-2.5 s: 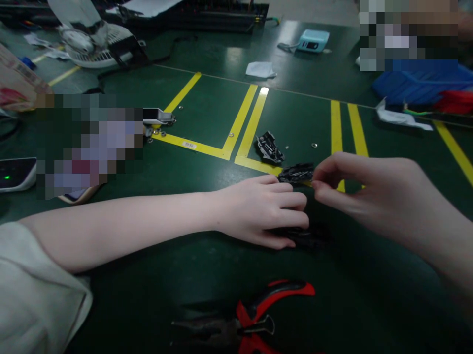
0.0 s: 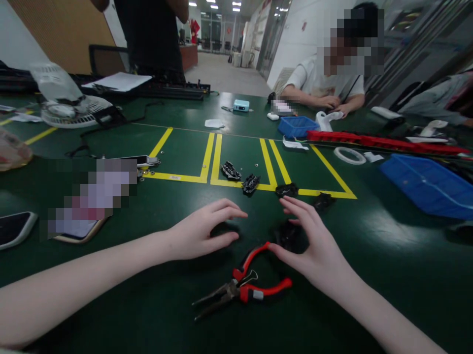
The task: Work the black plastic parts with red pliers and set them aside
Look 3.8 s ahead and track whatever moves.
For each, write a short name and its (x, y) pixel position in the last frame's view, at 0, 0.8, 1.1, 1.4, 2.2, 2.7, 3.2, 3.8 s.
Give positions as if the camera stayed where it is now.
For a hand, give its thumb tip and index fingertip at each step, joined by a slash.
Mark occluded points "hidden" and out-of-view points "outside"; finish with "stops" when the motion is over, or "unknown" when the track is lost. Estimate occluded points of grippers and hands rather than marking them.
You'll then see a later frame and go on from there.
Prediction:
red-handled needle-nose pliers: (238, 287) (239, 284) (241, 284) (245, 281) (249, 282) stops
black plastic part: (251, 183) (251, 183) (251, 183) (251, 183) (251, 183) (243, 190) (235, 203) (230, 205)
black plastic part with grey edge: (290, 236) (204, 234) (210, 227) (212, 230) (215, 244) stops
left hand: (235, 234)/(249, 220) (198, 241)/(214, 226) (200, 231)/(213, 208) (202, 239)/(215, 216) (205, 253)/(214, 232) (215, 212)/(222, 199) (229, 209)/(234, 195) (228, 211)/(233, 196)
right hand: (272, 240)/(277, 200) (243, 306)/(230, 249) (246, 296)/(240, 256) (251, 295)/(246, 257) (268, 207)/(260, 192) (252, 195)/(246, 193) (249, 202)/(241, 200) (238, 199)/(236, 205)

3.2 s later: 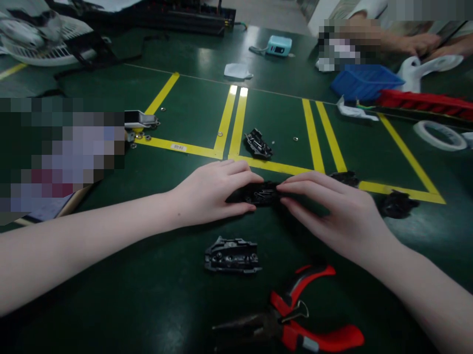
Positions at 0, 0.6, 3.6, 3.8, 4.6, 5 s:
red-handled needle-nose pliers: (279, 322) (279, 322) hidden hidden (329, 297) (353, 342)
black plastic part: (262, 194) (253, 196) (259, 206) (262, 206) (303, 172) (308, 172)
left hand: (253, 204)/(264, 184) (252, 207)/(261, 186) (248, 221)/(254, 198) (249, 218)/(256, 196) (296, 185)/(308, 155) (232, 264)/(246, 229)
right hand: (287, 199)/(274, 194) (270, 191)/(263, 198) unknown

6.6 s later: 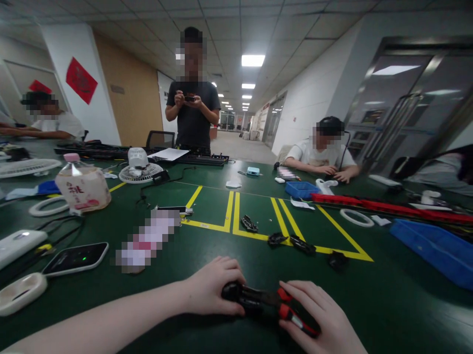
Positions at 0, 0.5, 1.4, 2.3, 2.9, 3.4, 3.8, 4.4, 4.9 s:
red-handled needle-nose pliers: (278, 303) (281, 307) (285, 312) (274, 311) (269, 308) (272, 311) stops
black plastic part with grey edge: (242, 296) (244, 301) (242, 303) (239, 299) (241, 298) (246, 302) (245, 304) (243, 306) (242, 307)
right hand: (286, 316)/(279, 285) (292, 317)/(282, 286) (298, 323)/(286, 290) (281, 324)/(275, 293) (278, 324)/(270, 291) (285, 326)/(271, 291) (278, 327)/(268, 290) (279, 325)/(270, 289) (280, 326)/(271, 292)

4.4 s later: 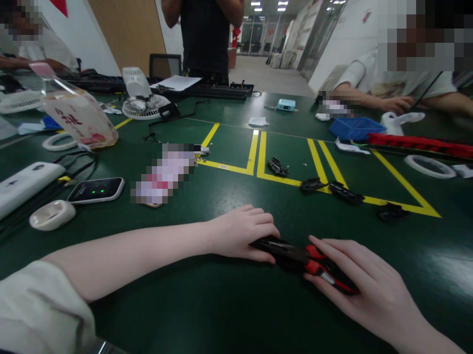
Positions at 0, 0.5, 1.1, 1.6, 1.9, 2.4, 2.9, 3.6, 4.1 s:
red-handled needle-nose pliers: (305, 259) (307, 260) (315, 259) (311, 260) (310, 260) (313, 259) (329, 263) (335, 272) (298, 246)
black plastic part with grey edge: (271, 247) (269, 248) (271, 248) (270, 247) (271, 247) (269, 244) (268, 248) (262, 243) (258, 236)
left hand: (273, 263)/(277, 239) (274, 265)/(275, 240) (274, 265)/(274, 240) (273, 263)/(276, 240) (273, 259)/(280, 237) (276, 271)/(263, 233) (270, 285)/(300, 226) (266, 279)/(286, 229) (266, 270)/(274, 224)
right hand: (314, 270)/(310, 238) (317, 272)/(311, 241) (323, 271)/(317, 240) (320, 272)/(314, 241) (320, 271)/(314, 241) (324, 267)/(317, 238) (328, 267)/(340, 235) (329, 265)/(330, 241) (300, 257)/(298, 226)

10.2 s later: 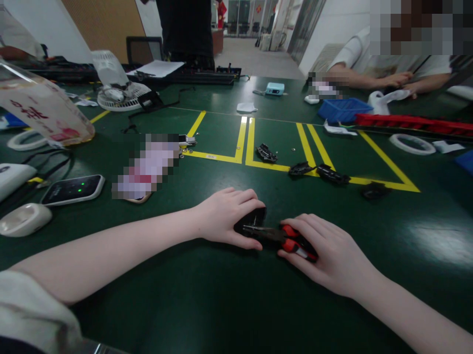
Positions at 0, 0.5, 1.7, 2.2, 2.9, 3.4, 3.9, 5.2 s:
red-handled needle-nose pliers: (283, 237) (283, 237) (284, 237) (289, 232) (291, 229) (289, 228) (287, 227) (294, 230)
black plastic part with grey edge: (251, 221) (250, 222) (253, 223) (257, 226) (260, 233) (258, 226) (258, 226) (260, 212)
left hand: (261, 250)/(265, 209) (261, 249)/(266, 208) (257, 242)/(273, 204) (255, 230)/(271, 207) (253, 216)/(273, 203) unknown
right hand: (283, 251)/(280, 225) (283, 250)/(281, 226) (285, 248)/(284, 226) (289, 243)/(289, 222) (290, 241)/(289, 220) (288, 239)/(290, 219) (287, 237)/(288, 218) (295, 241)/(293, 221)

